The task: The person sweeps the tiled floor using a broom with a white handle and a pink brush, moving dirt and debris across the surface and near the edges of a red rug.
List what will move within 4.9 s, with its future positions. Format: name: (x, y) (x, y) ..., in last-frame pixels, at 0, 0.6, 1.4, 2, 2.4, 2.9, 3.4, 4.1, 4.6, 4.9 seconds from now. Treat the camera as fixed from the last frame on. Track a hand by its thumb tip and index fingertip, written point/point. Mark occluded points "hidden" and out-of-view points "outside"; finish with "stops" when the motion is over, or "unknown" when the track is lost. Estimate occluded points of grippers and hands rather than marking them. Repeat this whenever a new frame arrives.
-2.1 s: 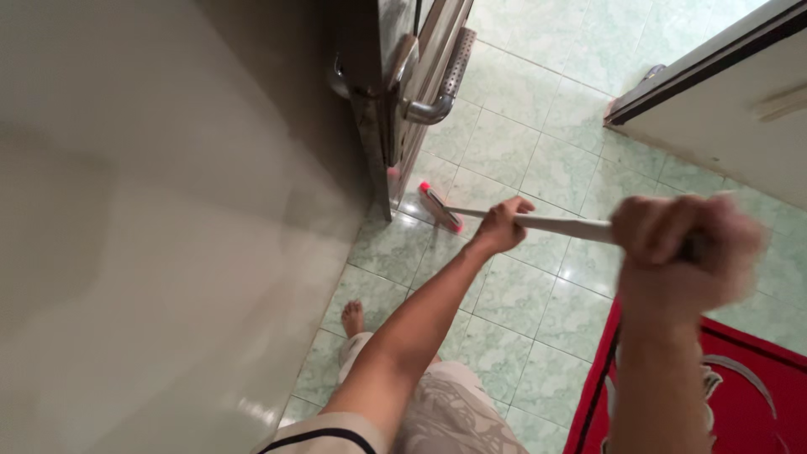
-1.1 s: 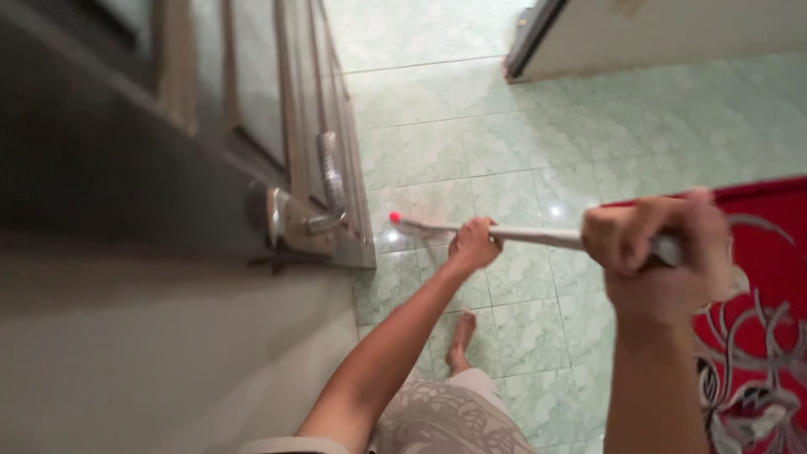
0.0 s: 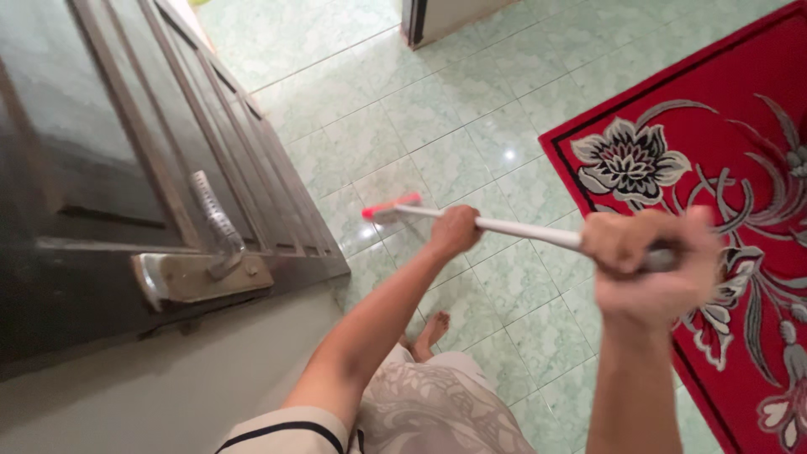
broom with white handle and pink brush: (494, 226) (627, 271) (615, 174) (605, 174) (574, 133) (683, 206) (677, 167) (760, 198) (726, 133) (699, 95)
left hand: (483, 227)/(478, 224) (589, 289)/(592, 288) (576, 212)/(582, 208) (560, 213)/(566, 216) (529, 163)/(539, 163) (629, 248)/(629, 248) (606, 196)/(622, 197) (683, 229)/(693, 227) (648, 179)/(666, 174) (626, 139)/(636, 133)
right hand: (709, 215)/(645, 273) outside/(805, 282) outside outside/(739, 147) (779, 101)/(700, 137) outside outside outside outside outside

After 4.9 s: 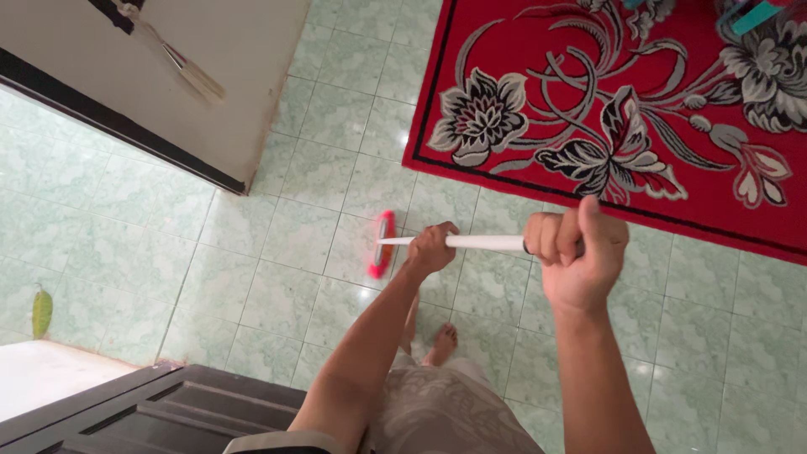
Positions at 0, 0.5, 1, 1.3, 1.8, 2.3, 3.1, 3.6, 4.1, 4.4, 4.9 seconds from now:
broom with white handle and pink brush: (464, 241) (553, 231) (510, 198) (475, 180) (559, 150) (575, 109) (599, 79) (486, 67) (473, 29) (413, 23) outside
left hand: (452, 243)/(455, 233) (541, 242)/(546, 235) (502, 214)/(508, 211) (466, 199)/(471, 194) (536, 179)/(538, 174) (545, 148)/(546, 143) (571, 125)/(573, 116) (470, 110)/(470, 105) (477, 81)/(479, 73) (426, 73)/(424, 63) outside
right hand: (599, 202)/(580, 259) (772, 194)/(712, 247) (605, 135)/(594, 187) (597, 110)/(578, 163) outside/(762, 101) outside/(719, 25) outside outside outside outside outside

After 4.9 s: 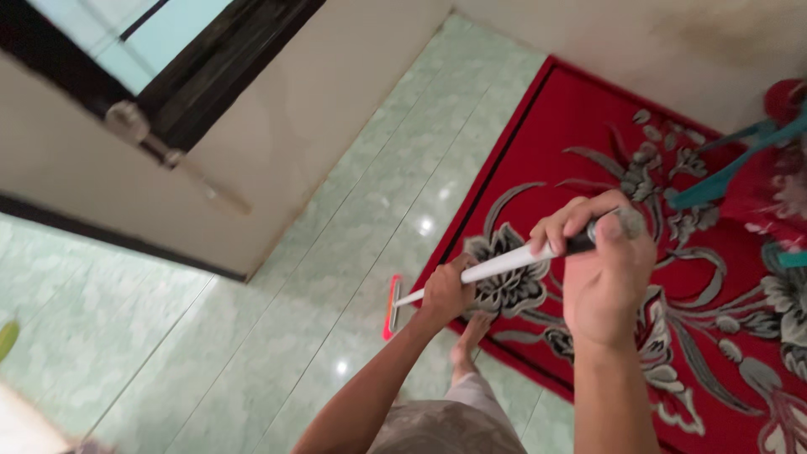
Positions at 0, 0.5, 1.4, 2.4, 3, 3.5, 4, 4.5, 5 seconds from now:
broom with white handle and pink brush: (479, 271) (674, 58) outside outside outside outside outside outside outside
left hand: (471, 277)/(474, 267) (623, 113)/(635, 96) outside outside outside outside outside outside outside
right hand: (612, 221)/(580, 234) outside outside outside outside outside outside outside outside

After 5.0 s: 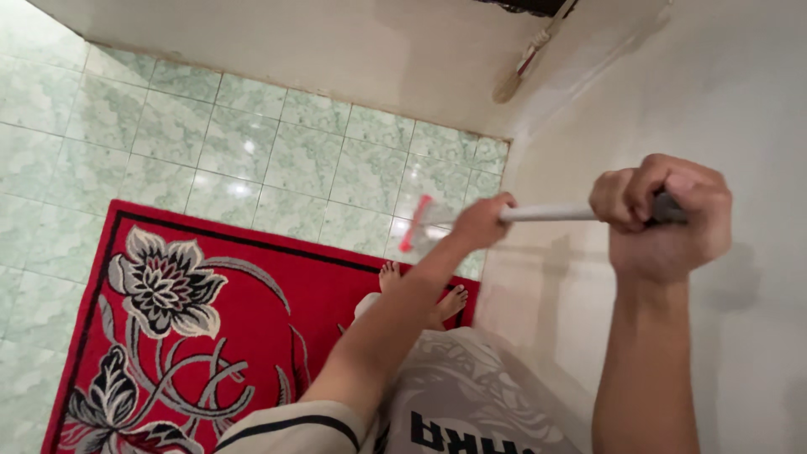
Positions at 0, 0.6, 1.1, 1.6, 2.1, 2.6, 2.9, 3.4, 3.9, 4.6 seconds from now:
broom with white handle and pink brush: (517, 214) (473, 212) (527, 190) (616, 175) (539, 140) (624, 112) (635, 91) (542, 41) outside outside
left hand: (509, 222)/(513, 210) (465, 222)/(469, 213) (509, 203)/(513, 192) (584, 200)/(589, 199) (500, 162)/(504, 156) (583, 144)/(588, 136) (599, 138)/(604, 136) (508, 92)/(516, 85) (578, 71)/(582, 62) (593, 52)/(600, 44)
right hand: (684, 181)/(650, 226) (558, 186)/(545, 218) (736, 157)/(688, 198) (769, 77)/(758, 128) (696, 72)/(670, 112) outside outside outside outside outside

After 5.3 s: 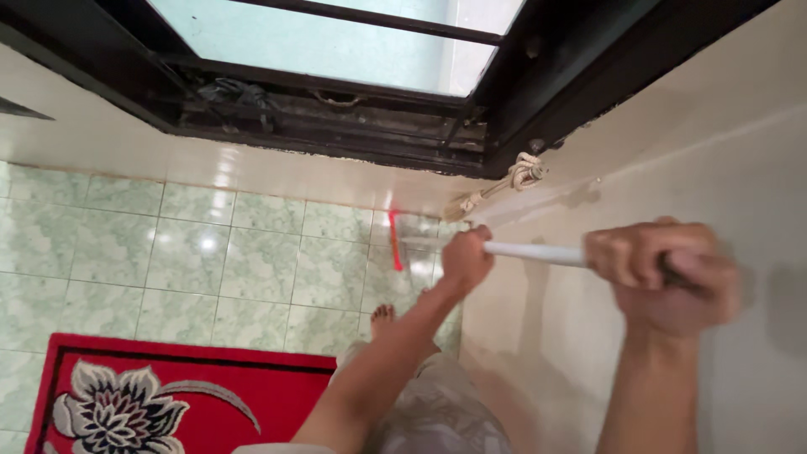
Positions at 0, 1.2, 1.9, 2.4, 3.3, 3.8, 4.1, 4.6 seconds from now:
broom with white handle and pink brush: (503, 248) (451, 248) (538, 251) (512, 233) (450, 331) outside outside outside
left hand: (488, 249)/(489, 242) (449, 246)/(453, 241) (532, 261)/(528, 251) (501, 240)/(495, 235) (454, 308)/(450, 301) (434, 408)/(432, 404) outside outside
right hand: (692, 257)/(665, 282) (599, 248)/(588, 273) (659, 226)/(643, 261) (623, 224)/(618, 251) (649, 445)/(595, 444) outside outside outside

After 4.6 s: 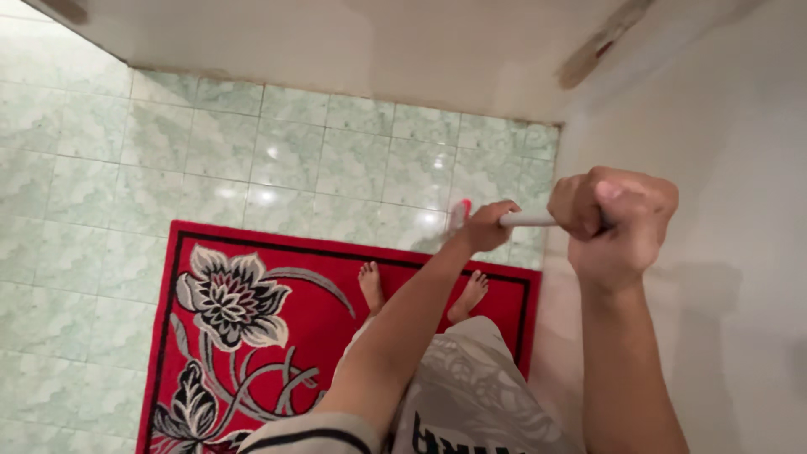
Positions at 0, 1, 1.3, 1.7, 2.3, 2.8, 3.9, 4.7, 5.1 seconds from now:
broom with white handle and pink brush: (517, 218) (386, 208) (336, 199) (389, 188) (496, 135) (476, 98) (445, 52) outside outside
left hand: (509, 224)/(517, 217) (428, 222)/(430, 220) (367, 207)/(369, 206) (418, 202)/(423, 193) (491, 165)/(493, 161) (461, 132)/(463, 121) (440, 98)/(447, 84) (430, 58)/(435, 52) (486, 25)/(491, 18)
right hand: (609, 191)/(603, 234) (331, 176)/(351, 211) (329, 175)/(342, 202) (480, 146)/(469, 191) (576, 43)/(567, 94) outside/(616, 52) outside outside outside

